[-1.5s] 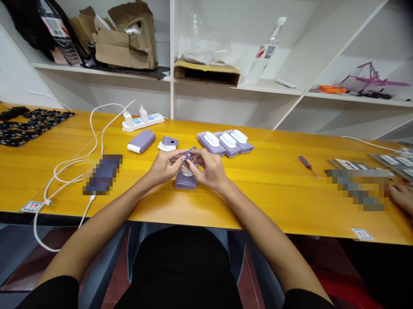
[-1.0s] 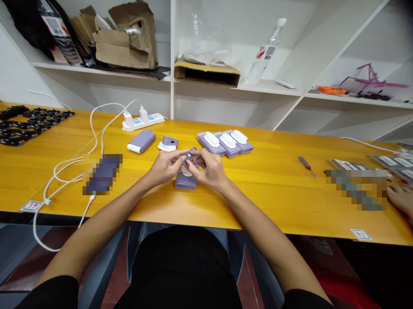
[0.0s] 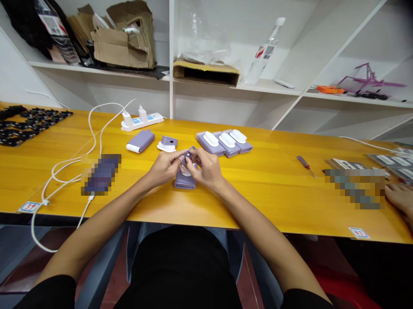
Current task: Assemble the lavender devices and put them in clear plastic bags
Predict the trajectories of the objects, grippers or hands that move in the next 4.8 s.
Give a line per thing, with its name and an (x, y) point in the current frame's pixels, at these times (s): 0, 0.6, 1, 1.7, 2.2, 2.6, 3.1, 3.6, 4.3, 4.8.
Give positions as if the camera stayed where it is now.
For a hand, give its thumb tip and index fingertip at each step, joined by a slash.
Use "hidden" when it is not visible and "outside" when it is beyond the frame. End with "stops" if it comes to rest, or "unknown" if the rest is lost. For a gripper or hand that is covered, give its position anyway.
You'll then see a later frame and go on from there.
left hand: (186, 158)/(193, 152) (185, 158)/(190, 151) (185, 158)/(190, 152) (186, 157)/(188, 154) (184, 157)/(189, 160) (185, 159)/(191, 159) (188, 159)/(190, 157) (186, 161)/(187, 157) (187, 157)/(184, 153) (186, 154)/(184, 148)
right hand: (188, 159)/(189, 159) (187, 160)/(187, 158) (187, 160)/(187, 159) (186, 159)/(184, 153) (189, 159)/(182, 156) (188, 161)/(184, 160) (186, 160)/(183, 159) (186, 162)/(181, 158) (186, 160)/(182, 151) (189, 157)/(190, 144)

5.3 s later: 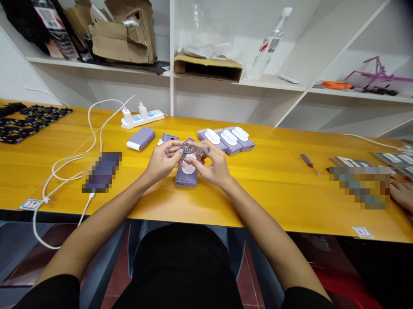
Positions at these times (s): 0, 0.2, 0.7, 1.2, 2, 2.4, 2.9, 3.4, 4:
metal coil spring: (199, 149) (206, 157) (211, 158) (211, 158) (211, 161) (210, 162) (208, 160) stops
left hand: (189, 151)/(186, 146) (192, 155)/(192, 150) (192, 157)/(194, 148) stops

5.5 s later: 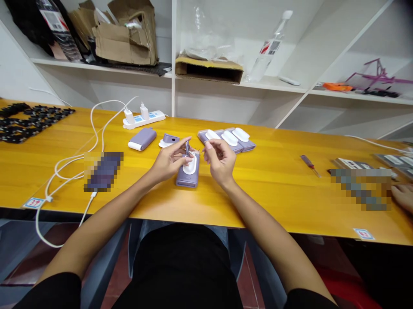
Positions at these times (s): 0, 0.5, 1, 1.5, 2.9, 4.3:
small lavender plastic plate: (188, 149) (188, 149) (183, 144) (173, 138) (186, 155) (187, 152)
metal coil spring: (200, 153) (201, 150) (199, 145) (194, 127) (200, 132) (202, 130)
left hand: (191, 160)/(192, 138) (192, 159)/(191, 138) (190, 155)/(186, 135) (184, 145)/(172, 131) (190, 157)/(189, 151) (185, 152)/(187, 149)
right hand: (208, 143)/(207, 145) (215, 137)/(214, 140) (221, 135)/(220, 137) (209, 140)/(208, 143) (186, 156)/(191, 146) (193, 156)/(192, 154)

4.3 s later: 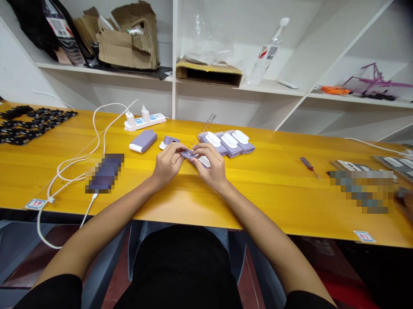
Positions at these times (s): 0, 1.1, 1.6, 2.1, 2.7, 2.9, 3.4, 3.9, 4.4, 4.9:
small lavender plastic plate: (187, 154) (189, 154) (190, 153) (191, 151) (184, 151) (182, 151) (183, 153) (187, 156) (188, 156) (212, 161)
metal coil spring: (203, 132) (201, 130) (195, 130) (207, 127) (206, 134) (206, 137) (202, 153) (212, 163) (214, 161) (233, 142)
left hand: (185, 154)/(187, 151) (186, 154)/(189, 153) (185, 154)/(189, 152) (195, 161)/(190, 149) (186, 154)/(183, 148) (183, 151)/(181, 147) (181, 150)/(184, 142) (188, 151)/(195, 145) (190, 155)/(195, 146) (174, 148)/(174, 144)
right hand: (193, 158)/(192, 156) (196, 156)/(192, 157) (195, 156)/(192, 155) (198, 155)/(195, 155) (191, 158)/(190, 157) (191, 158)/(189, 158) (190, 156)/(191, 150) (195, 154)/(192, 153) (191, 157)/(191, 154) (211, 139)/(214, 155)

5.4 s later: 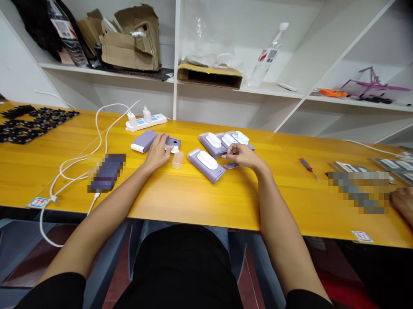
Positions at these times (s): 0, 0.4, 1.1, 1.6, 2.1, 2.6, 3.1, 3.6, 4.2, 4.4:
small lavender plastic plate: (231, 166) (229, 171) (221, 179) (213, 187) (211, 186) (209, 183) (210, 182) (211, 183) (207, 187) (186, 188)
metal coil spring: (234, 147) (233, 155) (220, 165) (206, 175) (205, 173) (203, 172) (203, 170) (204, 169) (200, 168) (185, 170)
hollow lavender housing with a hole: (173, 142) (172, 146) (175, 140) (188, 147) (193, 148) (194, 150) (193, 152) (193, 151) (190, 152) (185, 151)
white plastic end cap: (174, 149) (173, 154) (164, 148) stops
left hand: (171, 146)/(172, 136) (173, 146)/(171, 143) (172, 132)/(171, 138) (184, 140)/(176, 147) (187, 144)/(181, 148) (189, 149)/(182, 149) (190, 150)/(182, 152) (192, 152)/(190, 143) (191, 151)/(191, 149) (188, 151)/(190, 146)
right hand: (220, 158)/(230, 156) (223, 167)/(229, 163) (210, 149)/(217, 160) (193, 162)/(203, 175) (194, 159)/(204, 173) (192, 158)/(202, 171) (195, 155)/(203, 169) (192, 157)/(193, 160) (189, 161)/(193, 163) (201, 155)/(206, 160)

